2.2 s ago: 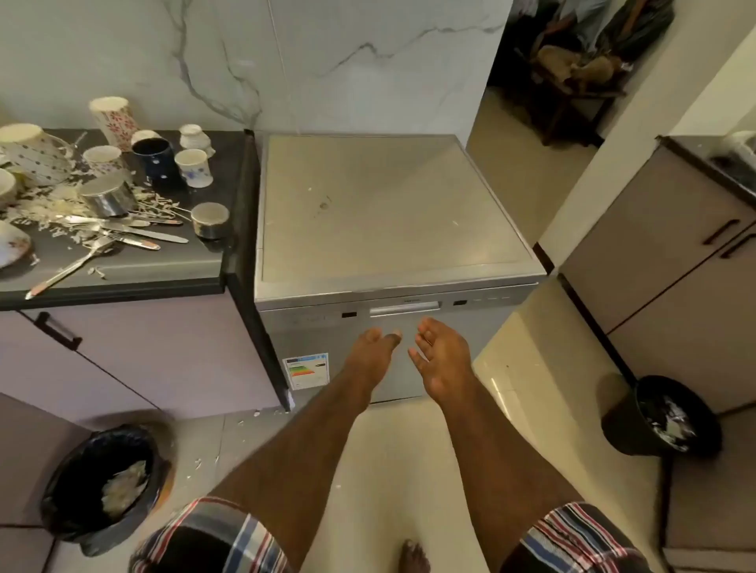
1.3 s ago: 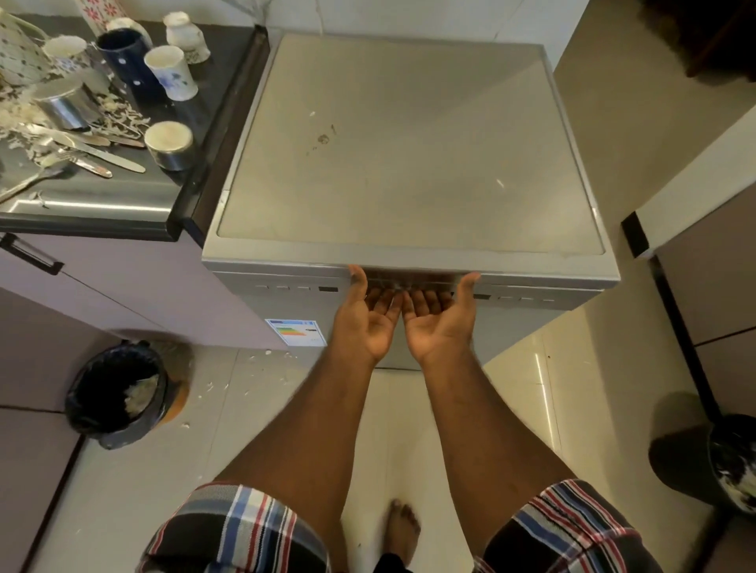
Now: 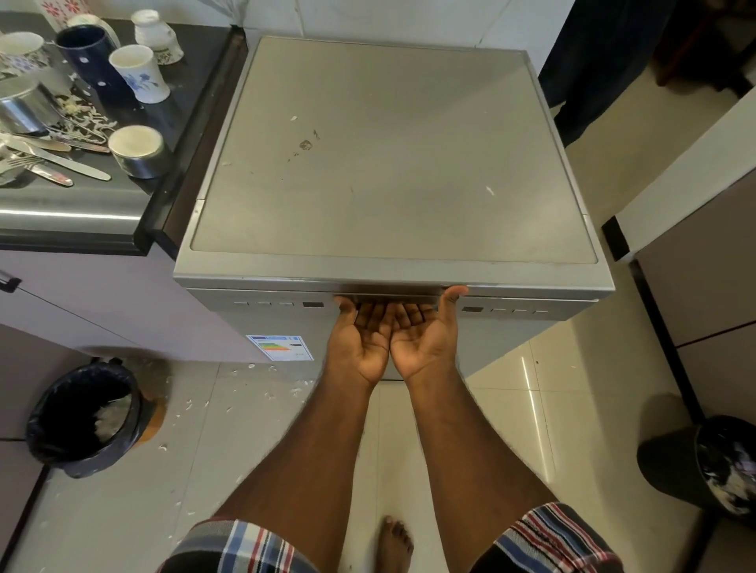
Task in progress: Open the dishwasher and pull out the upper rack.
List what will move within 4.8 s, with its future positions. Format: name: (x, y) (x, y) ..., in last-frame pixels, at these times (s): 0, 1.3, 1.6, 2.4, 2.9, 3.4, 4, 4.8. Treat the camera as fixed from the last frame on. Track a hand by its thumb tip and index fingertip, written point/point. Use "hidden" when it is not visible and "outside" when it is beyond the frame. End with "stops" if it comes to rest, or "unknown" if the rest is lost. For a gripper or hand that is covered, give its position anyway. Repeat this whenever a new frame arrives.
silver dishwasher door: (390, 327) (385, 354) (385, 368) (378, 435) (374, 465) (370, 502) (370, 496) (369, 478)
left hand: (347, 293)/(372, 292) (358, 328)/(355, 313) (362, 366)/(356, 343) (356, 483)/(351, 440) (346, 540)/(352, 515) outside outside outside
right hand: (454, 284)/(408, 284) (404, 339)/(400, 316) (404, 382)/(401, 359) (391, 483)/(395, 456) (385, 542)/(388, 486) outside outside outside

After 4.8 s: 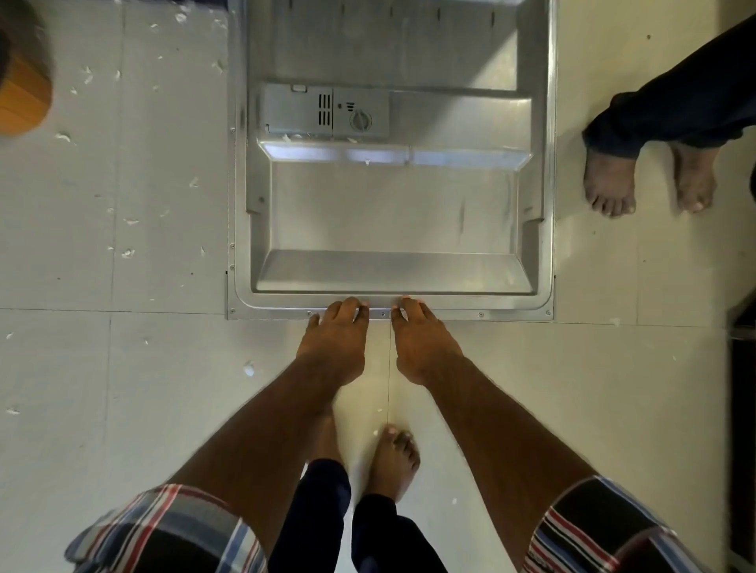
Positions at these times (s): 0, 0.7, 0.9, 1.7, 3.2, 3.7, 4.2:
silver dishwasher door: (392, 148) (404, 123) stops
left hand: (357, 348)/(363, 300) (347, 243)/(333, 156) (327, 96)/outside outside outside outside outside
right hand: (401, 346)/(397, 304) (379, 239)/(394, 135) (373, 88)/outside outside outside outside outside

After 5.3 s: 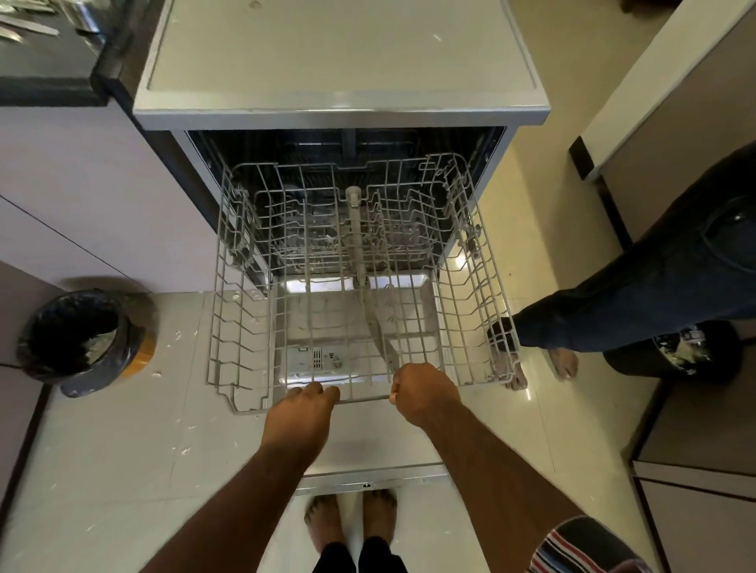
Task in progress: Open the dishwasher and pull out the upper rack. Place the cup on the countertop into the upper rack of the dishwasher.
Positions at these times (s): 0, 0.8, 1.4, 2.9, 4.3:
left hand: (321, 405)/(336, 392) (319, 360)/(296, 326) (91, 346)/(52, 312) outside outside
right hand: (396, 393)/(399, 385) (357, 358)/(358, 327) (110, 343)/(112, 290) outside outside

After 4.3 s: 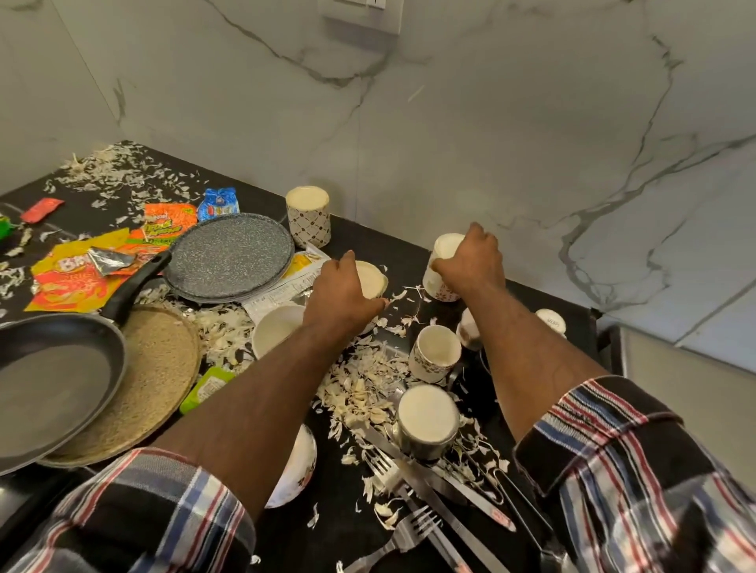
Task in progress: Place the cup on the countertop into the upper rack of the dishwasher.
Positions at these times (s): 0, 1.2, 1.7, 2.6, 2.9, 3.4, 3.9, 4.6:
white mug with red floral pattern: (445, 267) (398, 402) outside outside outside outside outside outside
cream mug with dotted lattice pattern: (365, 291) (302, 423) outside outside outside outside outside outside
left hand: (387, 300)/(347, 248) (349, 423)/(305, 321) outside/(339, 478) outside outside outside outside outside
right hand: (432, 262)/(470, 227) (371, 362)/(451, 296) (413, 559)/(533, 486) outside outside outside outside outside

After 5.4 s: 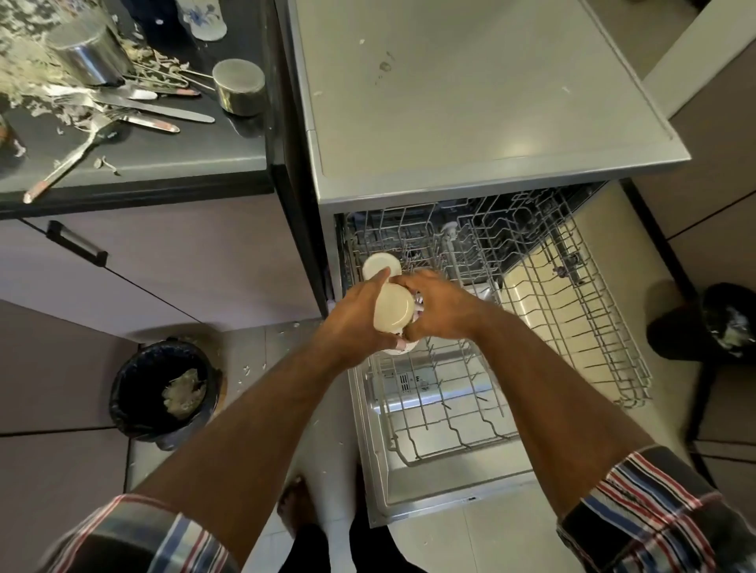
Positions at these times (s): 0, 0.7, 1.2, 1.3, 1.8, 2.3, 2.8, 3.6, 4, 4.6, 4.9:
cream mug with dotted lattice pattern: (396, 314) (400, 321) (398, 323) (398, 324) (397, 330) stops
left hand: (406, 350)/(382, 270) (384, 326)/(383, 313) (391, 336)/(381, 311) (390, 334)/(382, 310) (373, 334)/(363, 295) (291, 309)/(260, 268) (75, 247)/(15, 199) outside outside outside outside
right hand: (405, 339)/(394, 282) (387, 342)/(414, 303) (391, 344)/(415, 313) (393, 347)/(414, 314) (402, 346)/(418, 302) (302, 312)/(315, 259) (87, 243)/(81, 166) outside outside outside outside

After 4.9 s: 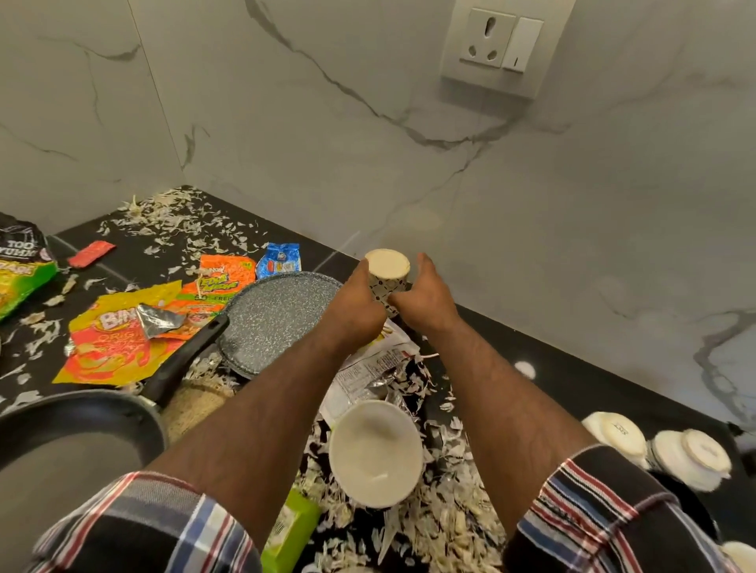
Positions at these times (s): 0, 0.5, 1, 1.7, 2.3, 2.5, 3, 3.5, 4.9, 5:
cream mug with dotted lattice pattern: (387, 275) (396, 273) (464, 382) outside hidden hidden hidden hidden hidden hidden
left hand: (377, 311)/(372, 263) (378, 308)/(392, 263) (512, 509)/(464, 388) unknown
right hand: (392, 296)/(421, 256) (376, 283)/(425, 233) (431, 416)/(501, 337) unknown

